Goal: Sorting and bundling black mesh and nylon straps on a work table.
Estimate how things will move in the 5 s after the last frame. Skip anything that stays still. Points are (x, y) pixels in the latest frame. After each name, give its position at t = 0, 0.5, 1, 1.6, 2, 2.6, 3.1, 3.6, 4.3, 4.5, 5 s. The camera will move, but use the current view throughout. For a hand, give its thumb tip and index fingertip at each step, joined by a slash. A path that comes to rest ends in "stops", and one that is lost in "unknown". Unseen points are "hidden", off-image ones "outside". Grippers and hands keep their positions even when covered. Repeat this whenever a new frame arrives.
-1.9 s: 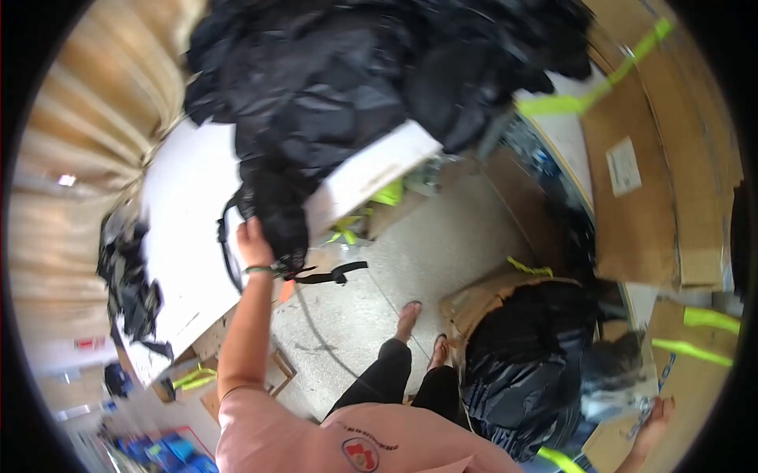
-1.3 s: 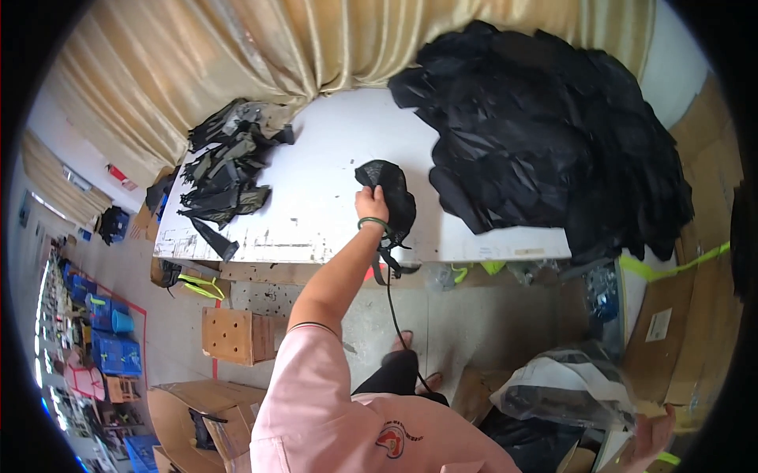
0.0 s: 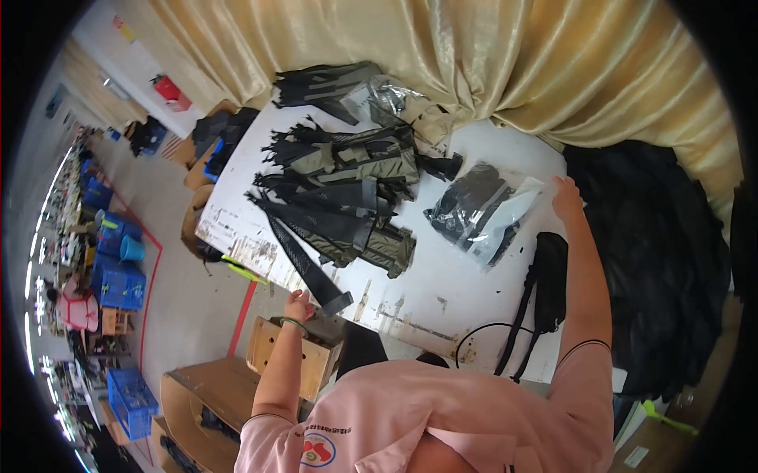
black mesh and olive nylon strap: (306, 265) (306, 265) (308, 255) (322, 254) (320, 262) (320, 263) (282, 270) (286, 275) (276, 269) (277, 275) (284, 298)
left hand: (307, 291)/(305, 291) (340, 273)/(346, 283) (293, 266)/(304, 274) (294, 266)/(296, 254) (301, 265)/(301, 249) (281, 264)/(283, 259) (329, 293)/(332, 289) (330, 298)/(326, 290) (307, 284)/(312, 282) (307, 283)/(313, 283) (311, 294)/(317, 293)
right hand: (559, 193)/(557, 181) (395, 263)/(392, 256) (384, 269)/(385, 258) (401, 280)/(416, 270) (377, 300)/(385, 292) (355, 288)/(359, 280) (324, 300)/(330, 291) (335, 293)/(336, 287) (318, 306)/(315, 301) (317, 305)/(317, 301) (325, 300)/(327, 304)

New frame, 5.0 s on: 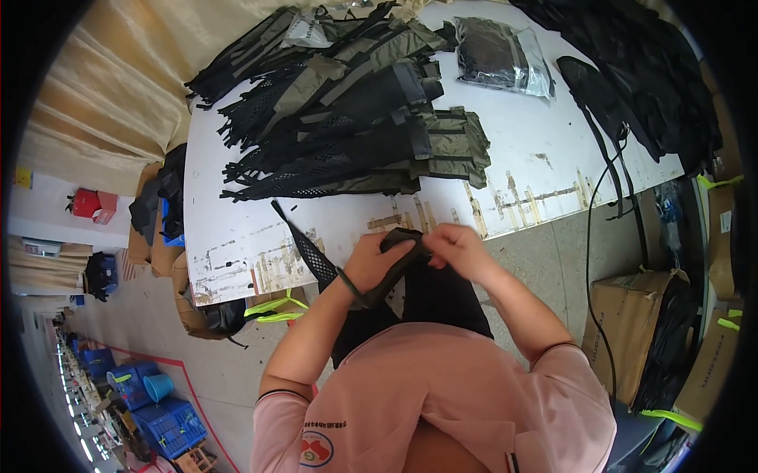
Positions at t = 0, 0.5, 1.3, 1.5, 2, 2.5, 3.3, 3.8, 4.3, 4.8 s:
black mesh and olive nylon strap: (365, 291) (387, 291) (397, 293) (397, 293) (397, 293) (397, 293) (397, 293) hidden hidden hidden
black mesh and olive nylon strap: hidden (336, 188) (314, 214) (335, 240) (335, 245) (330, 256) (372, 265) (397, 303) stops
black mesh and olive nylon strap: hidden hidden hidden hidden hidden hidden (331, 184) (331, 184) (339, 184) (329, 254)
left hand: (409, 247)/(410, 243) (385, 311)/(380, 296) (397, 219)/(392, 195) (411, 217)/(404, 213) (418, 240)/(406, 232) (405, 236)/(404, 227) (396, 271)/(392, 262) (361, 321)/(357, 315) (383, 252)/(377, 221) (425, 214)/(414, 209)
right hand: (431, 241)/(436, 246) (462, 264)/(468, 263) (417, 193)/(414, 190) (417, 213)/(415, 194) (420, 203)/(425, 203) (425, 226)/(416, 224) (429, 236)/(429, 232) (483, 203)/(492, 208) (455, 199)/(463, 197) (428, 222)/(426, 195)

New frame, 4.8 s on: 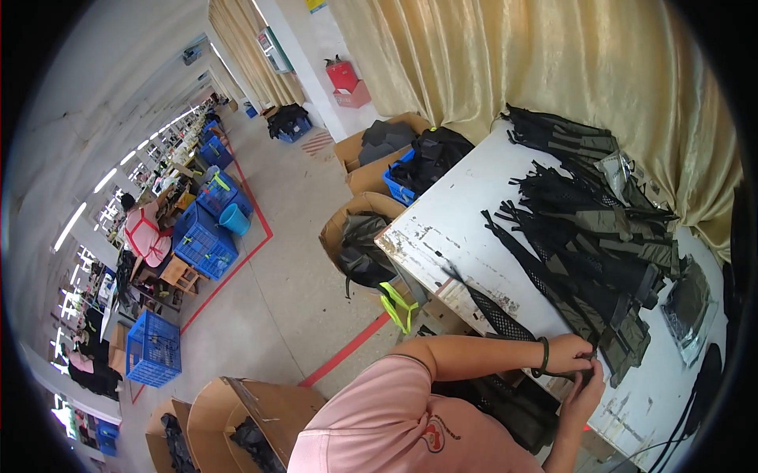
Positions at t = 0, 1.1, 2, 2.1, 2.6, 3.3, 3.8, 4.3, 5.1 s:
black mesh and olive nylon strap: (512, 331) (518, 346) (533, 379) (529, 390) (518, 405) (527, 413) (527, 413) (527, 413) hidden
black mesh and olive nylon strap: hidden (566, 299) (566, 299) (566, 299) (574, 304) (560, 340) (562, 348) (565, 343) (538, 372)
left hand: (586, 371)/(582, 362) (559, 385)/(561, 379) (554, 375)/(544, 378) (550, 388)/(540, 387) (513, 407)/(527, 395) (579, 374)/(578, 365) (559, 395)/(561, 386) (561, 379)/(570, 380) (551, 393)/(551, 386)
right hand: (582, 376)/(598, 361) (577, 379)/(569, 379) (574, 393)/(577, 388) (558, 405)/(560, 401) (604, 342)/(601, 351) (575, 390)/(597, 380) (584, 383)/(585, 386) (568, 398)/(564, 390) (571, 396)/(572, 395)

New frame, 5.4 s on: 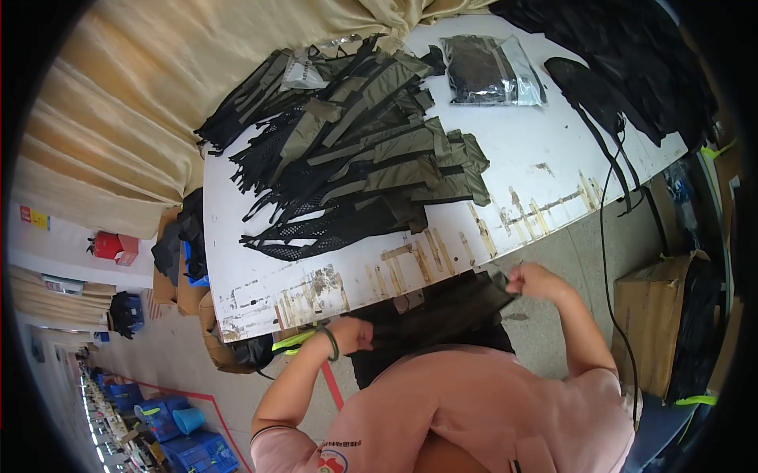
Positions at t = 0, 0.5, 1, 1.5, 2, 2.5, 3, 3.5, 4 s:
black mesh and olive nylon strap: (420, 325) (402, 329) (346, 383) (346, 383) (346, 383) (346, 383) (346, 383) (346, 383) hidden
black mesh and olive nylon strap: (341, 234) (326, 234) (325, 259) (332, 287) (342, 282) (319, 304) (320, 319) (371, 301) (406, 340)
left hand: (373, 350)/(365, 342) (390, 246)/(381, 219) (397, 237)/(395, 224) (414, 248)/(409, 243) (428, 268)/(420, 265) (408, 256)/(410, 251) (423, 262)/(415, 256) (375, 308)/(371, 300) (389, 354)/(378, 347)
right hand: (510, 292)/(520, 290) (477, 288)/(491, 275) (414, 232)/(403, 200) (427, 224)/(420, 217) (433, 242)/(439, 252) (429, 278)/(417, 267) (442, 239)/(440, 230) (497, 233)/(506, 231) (524, 287)/(531, 288)

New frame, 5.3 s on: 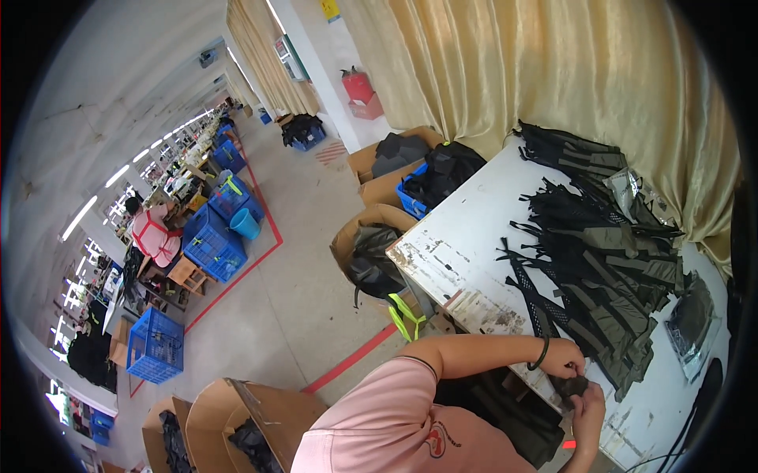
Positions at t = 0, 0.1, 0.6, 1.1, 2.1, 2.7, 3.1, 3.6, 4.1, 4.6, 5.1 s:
black mesh and olive nylon strap: (541, 325) (542, 328) (539, 336) (539, 343) (527, 342) (555, 384) (504, 410) (499, 419) stops
black mesh and olive nylon strap: (568, 324) (568, 324) (568, 324) (568, 324) (568, 324) (568, 324) (568, 324) (557, 332) (519, 353) (502, 347) (527, 350)
left hand: (568, 379)/(577, 376) (574, 385)/(578, 380) (576, 388)/(573, 375) (564, 405)/(567, 393) (577, 391)/(580, 387) (505, 388)/(510, 374) (459, 400)/(462, 389) (550, 385)/(563, 369) (588, 397)/(586, 389) (578, 399)/(578, 384) (567, 409)/(569, 397)
right hand: (577, 400)/(582, 394) (582, 398)/(589, 391) (586, 386)/(592, 376) (593, 384)/(589, 394) (589, 391)/(589, 388) (585, 429)/(589, 435) (611, 403)/(617, 402) (603, 399)/(602, 398) (583, 410)/(590, 405) (593, 392)/(594, 386) (596, 391)/(591, 403)

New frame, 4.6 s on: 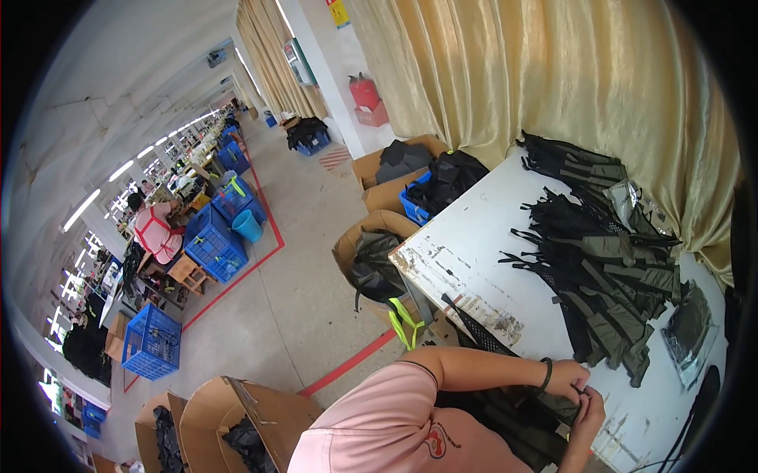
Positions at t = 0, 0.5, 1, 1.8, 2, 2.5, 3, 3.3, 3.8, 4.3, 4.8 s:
black mesh and olive nylon strap: (501, 350) (525, 353) (526, 347) (511, 389) (551, 400) (512, 415) (495, 416) stops
black mesh and olive nylon strap: hidden hidden hidden hidden hidden (567, 305) (532, 326) (531, 333) (522, 339) (535, 343) (530, 336)
left hand: (575, 402)/(575, 388) (564, 412)/(566, 399) (580, 389)/(585, 386) (579, 404)/(564, 393) (523, 413)/(533, 401) (471, 410)/(473, 395) (564, 375)/(585, 362) (579, 384)/(581, 376) (571, 395)/(571, 381) (565, 400)/(566, 391) (577, 378)/(583, 380)
right hand: (589, 395)/(590, 390) (593, 394)/(588, 407) (572, 406)/(574, 392) (581, 407)/(584, 406) (587, 428)/(590, 435) (612, 370)/(611, 378) (560, 408)/(568, 410) (577, 399)/(600, 381) (587, 386)/(589, 383) (584, 387)/(578, 398) (573, 402)/(574, 389)

